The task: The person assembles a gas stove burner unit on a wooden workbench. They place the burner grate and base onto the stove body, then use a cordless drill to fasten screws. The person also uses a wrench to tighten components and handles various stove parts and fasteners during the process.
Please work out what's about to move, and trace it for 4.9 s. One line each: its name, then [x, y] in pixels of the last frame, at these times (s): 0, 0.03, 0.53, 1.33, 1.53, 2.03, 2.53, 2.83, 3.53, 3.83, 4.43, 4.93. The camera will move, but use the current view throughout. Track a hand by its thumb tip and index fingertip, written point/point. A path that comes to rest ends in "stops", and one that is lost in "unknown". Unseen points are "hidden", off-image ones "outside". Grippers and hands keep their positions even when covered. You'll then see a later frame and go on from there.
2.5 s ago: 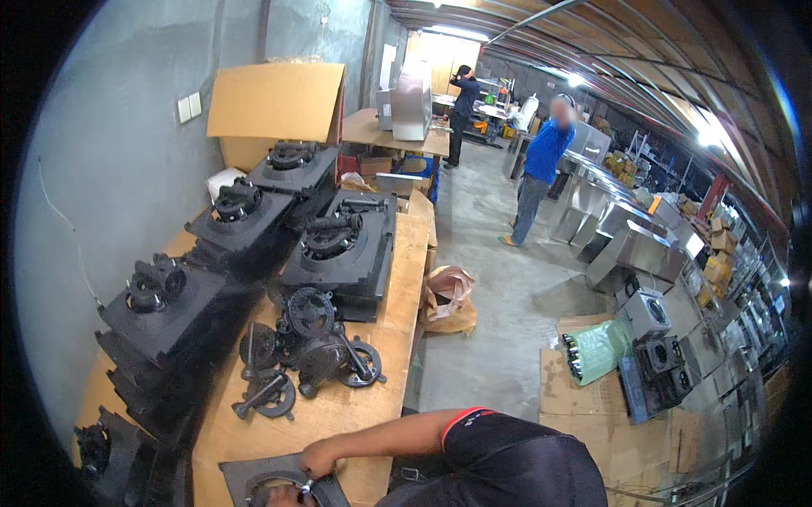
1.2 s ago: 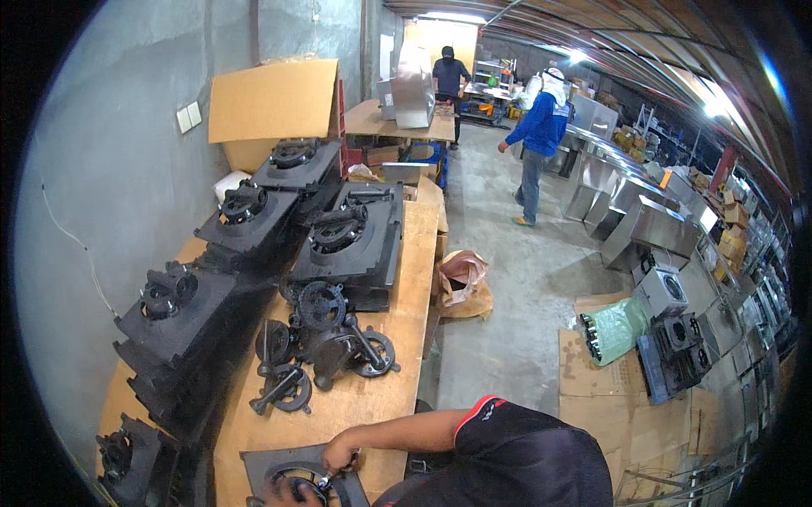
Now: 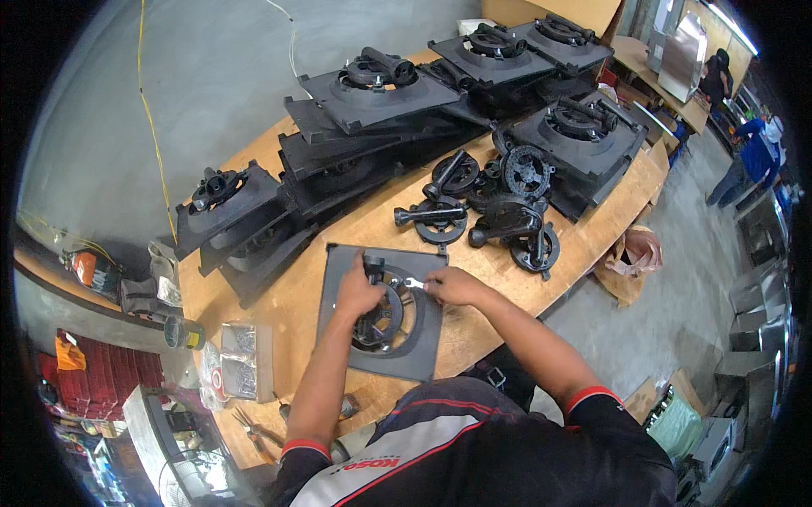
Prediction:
black square stove plate with attached burner: [381, 312] [377, 311] [374, 313] [374, 310] [377, 311] [377, 309] [377, 297] [360, 312] stops
small silver wrench: [420, 284] [418, 282] [406, 292] [409, 290] [412, 293] [410, 291] [436, 265] [453, 276] [399, 265] [406, 275] [397, 283] [399, 291]
left hand: [381, 287]/[357, 250] [380, 286]/[359, 248] [385, 290]/[381, 257] [405, 279]/[387, 261] [409, 280]/[389, 264] [396, 290]/[376, 275] [376, 303]/[374, 284] [351, 325]/[363, 322] [382, 289]/[380, 279] [384, 291]/[383, 285] [378, 297]/[376, 281] [377, 297]/[372, 281]
right hand: [424, 287]/[424, 285] [422, 286]/[421, 283] [415, 294]/[416, 292] [413, 291]/[426, 284] [416, 295]/[432, 290] [416, 292]/[429, 288] [430, 274]/[435, 267] [448, 272]/[449, 263] [406, 254]/[408, 245] [417, 271]/[427, 270] [410, 286]/[418, 294] [410, 297]/[415, 307]

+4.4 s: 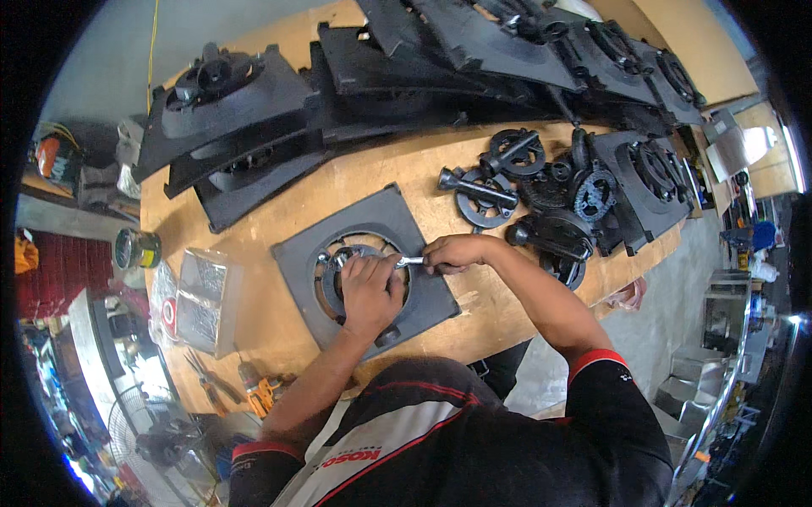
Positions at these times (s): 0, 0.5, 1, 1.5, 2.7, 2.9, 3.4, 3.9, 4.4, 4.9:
black square stove plate with attached burner: [364, 274] [364, 275] [369, 277] [368, 289] [619, 33] [587, 32] [602, 43] stops
small silver wrench: [415, 260] [414, 268] [492, 263] [500, 272] stops
left hand: [394, 277]/[396, 257] [393, 276]/[392, 256] [377, 281]/[351, 238] [324, 276]/[315, 233] outside outside outside [415, 262]/[390, 230] [302, 391]/[285, 379] [294, 374]/[286, 365]
right hand: [428, 267]/[432, 276] [423, 277]/[424, 289] [489, 274]/[495, 258] [522, 327]/[531, 314] [611, 249]/[622, 243] [614, 252]/[622, 246] [601, 256]/[605, 249] [609, 258]/[615, 251] [574, 282]/[581, 267] [553, 290]/[569, 267]

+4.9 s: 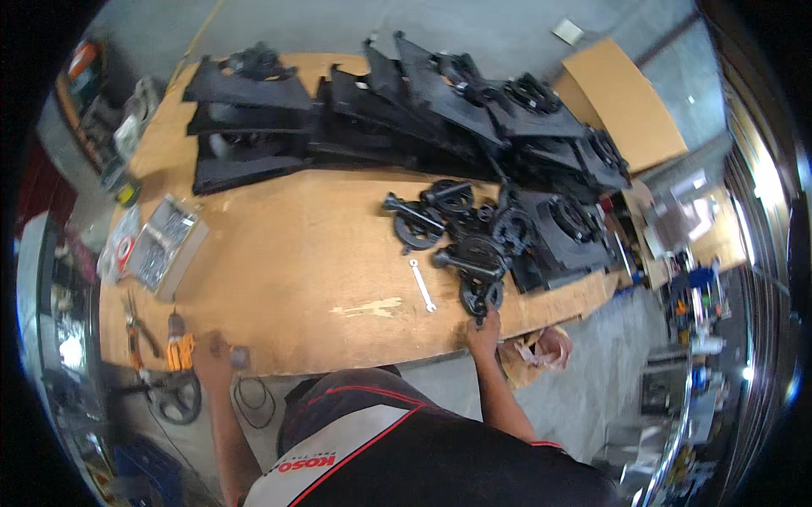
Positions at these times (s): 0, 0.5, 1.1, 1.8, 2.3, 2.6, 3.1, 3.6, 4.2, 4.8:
black square stove plate with grate prongs: hidden hidden hidden [362, 488] [360, 477] [361, 475] [358, 481] [344, 501] outside [251, 504]
round black cast-iron burner: [417, 223] [417, 223] [417, 223] [417, 223] [417, 223] [417, 223] [417, 223] [417, 223] [415, 224] [359, 241]
left hand: [221, 343]/[216, 334] [317, 307]/[318, 296] [394, 302]/[386, 286] [375, 472]/[373, 476] [342, 467]/[356, 473] [339, 464]/[360, 463] [341, 469]/[359, 466] outside/[322, 498] outside outside
right hand: [473, 319]/[489, 300] [473, 355]/[492, 344] [463, 372]/[462, 362] [409, 334]/[400, 321] [349, 329]/[339, 298] [360, 324]/[348, 295] [356, 330]/[344, 301] [362, 354]/[346, 333] [414, 229]/[421, 219] [365, 238]/[359, 227]

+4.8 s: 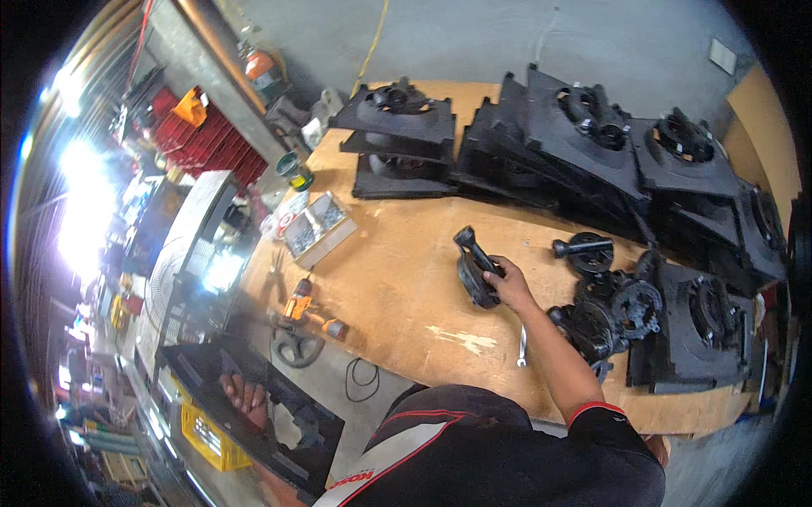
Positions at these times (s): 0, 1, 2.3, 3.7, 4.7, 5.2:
black square stove plate with grate prongs: [254, 412] [251, 382] [365, 292] [435, 282] [438, 295] [405, 276]
round black cast-iron burner: [478, 274] [412, 257] [399, 273] stops
left hand: [214, 394]/[227, 392] [229, 378]/[244, 384] [275, 309]/[293, 297] [401, 225]/[409, 219] [401, 259]/[420, 266] [363, 245]/[381, 250]
right hand: [484, 272]/[484, 261] [413, 257]/[426, 245] [413, 246]/[420, 247] [491, 314]/[492, 310] [489, 329]/[505, 321] [460, 291]/[471, 280]

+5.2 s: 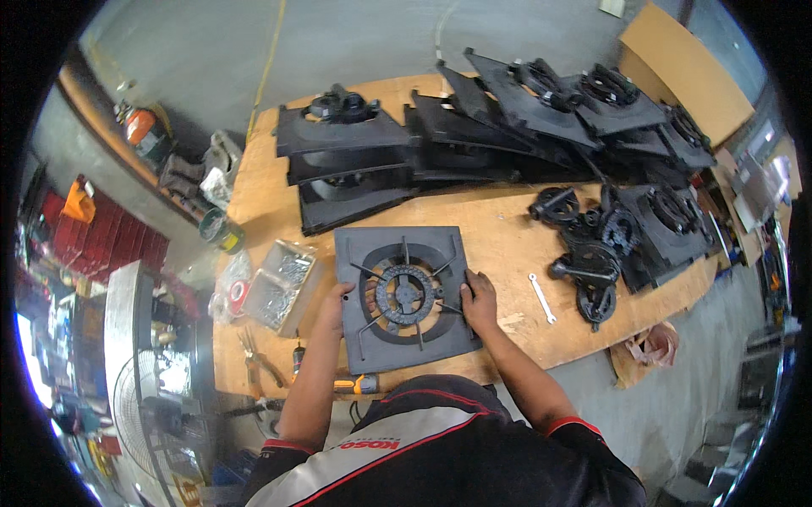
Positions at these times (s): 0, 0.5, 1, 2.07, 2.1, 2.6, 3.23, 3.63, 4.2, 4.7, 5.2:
small silver bolt: hidden hidden hidden hidden hidden hidden hidden hidden [394, 301] [385, 264] [384, 263]
small silver bolt: hidden hidden hidden hidden hidden hidden hidden hidden [376, 316] [334, 312] [339, 308]
left hand: [352, 282]/[369, 280] [346, 279]/[360, 285] [292, 300]/[285, 295] [287, 304]/[286, 307] [285, 302]/[284, 305] [294, 305]/[287, 303] [289, 312]/[289, 311] [279, 308]/[274, 303] [377, 323]/[368, 319] [341, 316]/[338, 315] [345, 311]/[340, 311]
right hand: [465, 287]/[469, 272] [470, 285]/[472, 270] [527, 303]/[530, 291] [535, 317]/[533, 311] [534, 317]/[533, 311] [531, 310]/[530, 304] [531, 316]/[530, 312] [515, 322]/[515, 315] [397, 305]/[392, 295] [386, 268]/[386, 262] [386, 266]/[387, 260]

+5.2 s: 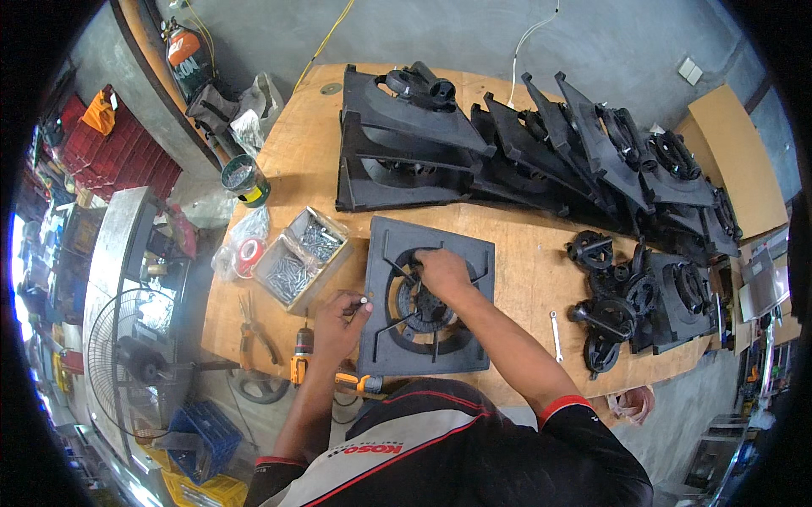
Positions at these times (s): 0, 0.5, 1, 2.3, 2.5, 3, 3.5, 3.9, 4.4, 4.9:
small silver bolt: [363, 300] [414, 326] [413, 334] [411, 334] [418, 332] [420, 335] hidden hidden hidden hidden
left hand: [369, 306]/[363, 304] [409, 337]/[405, 325] [377, 338]/[377, 317] [376, 337]/[382, 317] [346, 300]/[343, 286] [285, 288]/[280, 283] [283, 283]/[279, 279] [324, 308]/[321, 298] [407, 338]/[408, 330] [364, 306]/[363, 293]
right hand: [418, 266]/[419, 260] [416, 334]/[419, 327] [418, 340]/[421, 331] [413, 336]/[418, 327] [417, 335]/[425, 325] [421, 335]/[431, 327] [474, 341]/[476, 338] [435, 340]/[437, 328] [445, 341]/[442, 333] [483, 326]/[486, 319]

